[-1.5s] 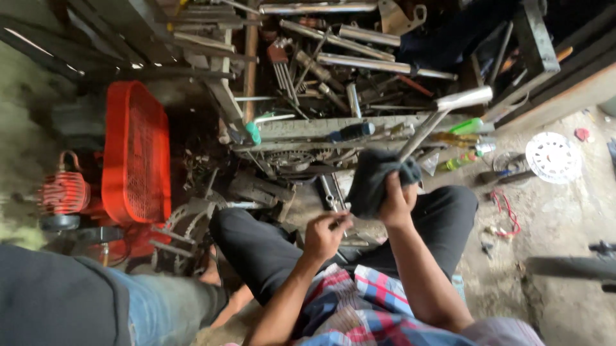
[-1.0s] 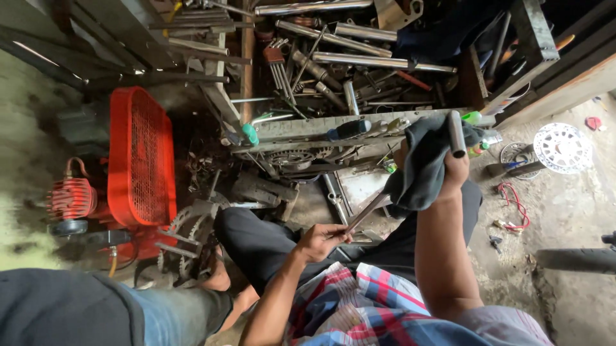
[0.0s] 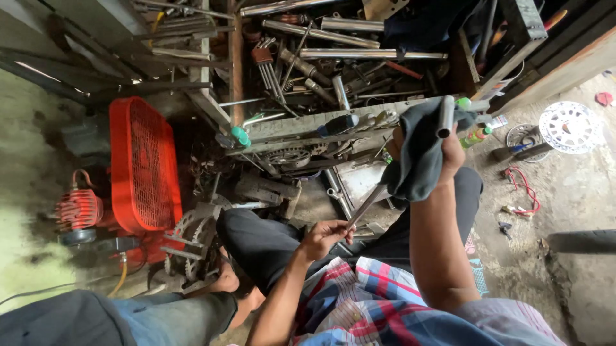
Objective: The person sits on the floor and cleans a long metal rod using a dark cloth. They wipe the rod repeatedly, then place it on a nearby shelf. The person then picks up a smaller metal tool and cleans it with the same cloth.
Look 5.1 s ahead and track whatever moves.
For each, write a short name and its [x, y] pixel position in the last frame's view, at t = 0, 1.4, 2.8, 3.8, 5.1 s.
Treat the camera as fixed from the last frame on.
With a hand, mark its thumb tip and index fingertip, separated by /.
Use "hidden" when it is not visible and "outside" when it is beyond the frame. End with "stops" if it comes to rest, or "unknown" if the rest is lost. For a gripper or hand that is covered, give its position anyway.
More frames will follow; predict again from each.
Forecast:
long metal T-handle socket wrench: [395, 175] [323, 158] [298, 184] [248, 196] [233, 184]
dark cloth: [419, 152] [340, 183] [390, 207] [391, 209] [349, 217]
left hand: [345, 232]/[354, 231] [301, 204]/[278, 184] [249, 210]/[259, 188] [249, 186]/[271, 202] [277, 181]/[291, 201]
right hand: [454, 129]/[423, 128] [335, 180]/[336, 171] [391, 217]/[384, 209] [397, 206]/[390, 201] [351, 221]/[352, 225]

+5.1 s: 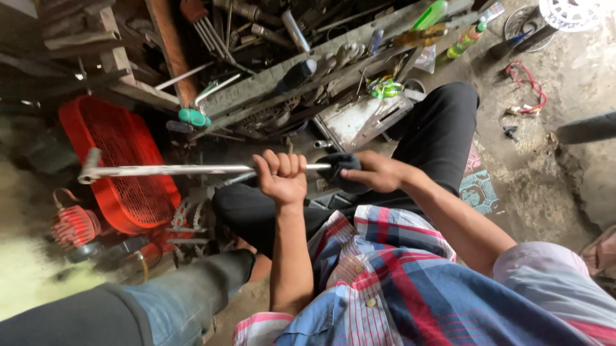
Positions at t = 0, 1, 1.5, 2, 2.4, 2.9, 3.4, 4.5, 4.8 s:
long metal T-handle socket wrench: [207, 170] [266, 184] [291, 173] [283, 165] [317, 161] [322, 155] [331, 162] [283, 188] [311, 176]
dark cloth: [342, 170] [354, 161] [335, 163] [328, 152] [295, 170] [297, 164] [302, 165] [333, 167] [299, 188]
left hand: [253, 155]/[275, 171] [166, 224]/[133, 184] [223, 181]/[219, 178] [220, 177]/[219, 180] [274, 173]/[260, 166] [278, 170]/[271, 171] [301, 202]/[286, 173] [196, 195]/[211, 205] [238, 179]/[254, 193]
right hand: [344, 175]/[347, 177] [351, 167]/[353, 160] [326, 168]/[338, 170] [322, 156]/[331, 156] [290, 175]/[285, 166] [288, 171]/[289, 162] [303, 181]/[294, 164] [340, 175]/[337, 162] [310, 196]/[303, 180]

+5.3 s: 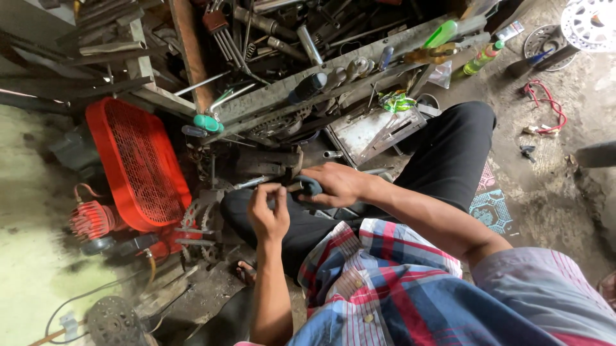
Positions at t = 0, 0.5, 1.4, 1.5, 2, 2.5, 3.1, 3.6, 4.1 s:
long metal T-handle socket wrench: [325, 182] [339, 178] [341, 171] [330, 176] [283, 183] [255, 176] [227, 193] [228, 200] [244, 207]
dark cloth: [307, 188] [303, 185] [300, 186] [306, 188] [355, 163] [346, 175] [382, 160] [368, 180] [353, 179]
left hand: [282, 186]/[279, 189] [297, 191]/[304, 212] [291, 189]/[304, 205] [278, 193]/[290, 207] [214, 224]/[227, 238] [248, 180]/[277, 177] [218, 201]/[251, 191] [232, 206]/[265, 197] [249, 213]/[279, 200]
right hand: [308, 202]/[302, 185] [305, 196]/[308, 180] [306, 198]/[302, 178] [316, 195]/[307, 177] [352, 174]/[350, 158] [342, 187]/[348, 175] [401, 138]/[376, 145] [365, 160]/[361, 168] [362, 152]/[346, 165]

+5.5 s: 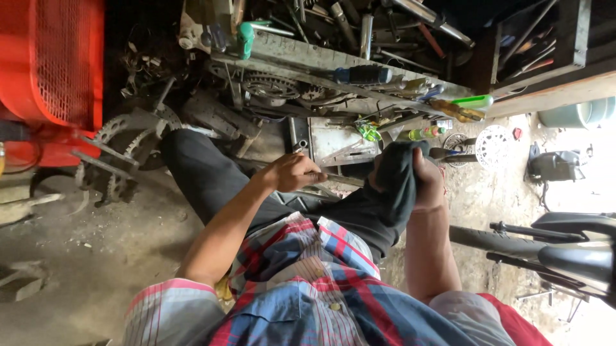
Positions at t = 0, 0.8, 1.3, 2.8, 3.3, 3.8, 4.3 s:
long metal T-handle socket wrench: [342, 180] [343, 169] [338, 176] [287, 122] hidden hidden outside
dark cloth: [397, 181] [403, 174] [418, 179] [420, 176] [363, 158] [345, 155] [346, 158]
left hand: [323, 177]/[314, 183] [325, 172]/[302, 170] [326, 179]/[305, 179] [266, 127]/[264, 122] unknown
right hand: [422, 151]/[395, 159] [438, 147]/[420, 146] [463, 151]/[429, 152] [438, 152]/[414, 151] [375, 133]/[360, 142] [356, 133]/[344, 141] [358, 134]/[344, 143]

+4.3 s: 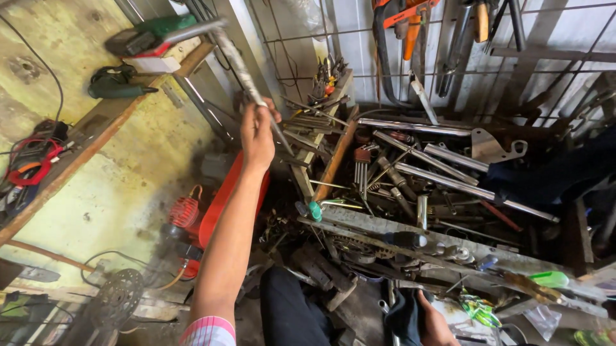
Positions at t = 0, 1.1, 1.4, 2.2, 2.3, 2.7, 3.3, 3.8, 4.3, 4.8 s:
long metal T-handle socket wrench: [248, 86] [289, 147] [281, 147] [284, 149] hidden hidden hidden hidden hidden [298, 151]
left hand: [262, 107]/[269, 102] [294, 151]/[286, 151] [293, 151]/[284, 150] [285, 149]/[285, 141] [288, 151]/[291, 143] [291, 152]/[291, 148] [324, 161]/[323, 147] [317, 140]/[318, 131] [312, 124]/[317, 113] [302, 78]/[310, 67]

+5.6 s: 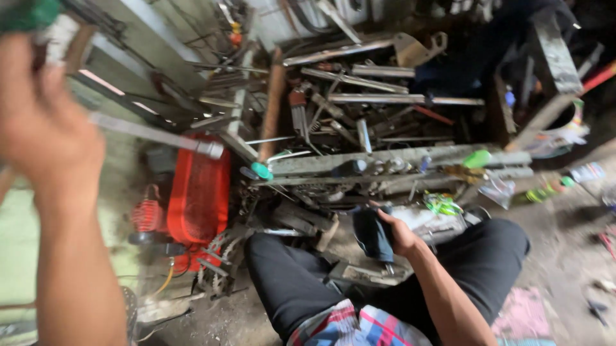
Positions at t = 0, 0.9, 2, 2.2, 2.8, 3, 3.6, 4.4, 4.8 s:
dark cloth: [372, 232] [376, 216] [346, 241] [346, 238] [350, 241] [345, 241] [347, 240] [345, 243] [349, 253]
small metal socket wrench: [135, 130] [302, 227] [327, 218] [330, 219] [343, 235] [339, 230] [344, 232] [334, 238] [331, 224]
left hand: [46, 82]/[44, 50] [292, 224]/[289, 218] [321, 217]/[318, 213] [333, 228]/[331, 221] [342, 237]/[340, 229] [336, 229]/[335, 219] [343, 233]/[341, 223] [336, 224]/[336, 216] [334, 227]/[331, 213]
right hand: [379, 208]/[365, 204] [372, 226]/[379, 206] [354, 256]/[349, 234] [354, 253]/[350, 229] [356, 256]/[353, 227] [355, 260]/[350, 233] [354, 256]/[351, 229] [342, 257]/[339, 234] [343, 249]/[342, 241]

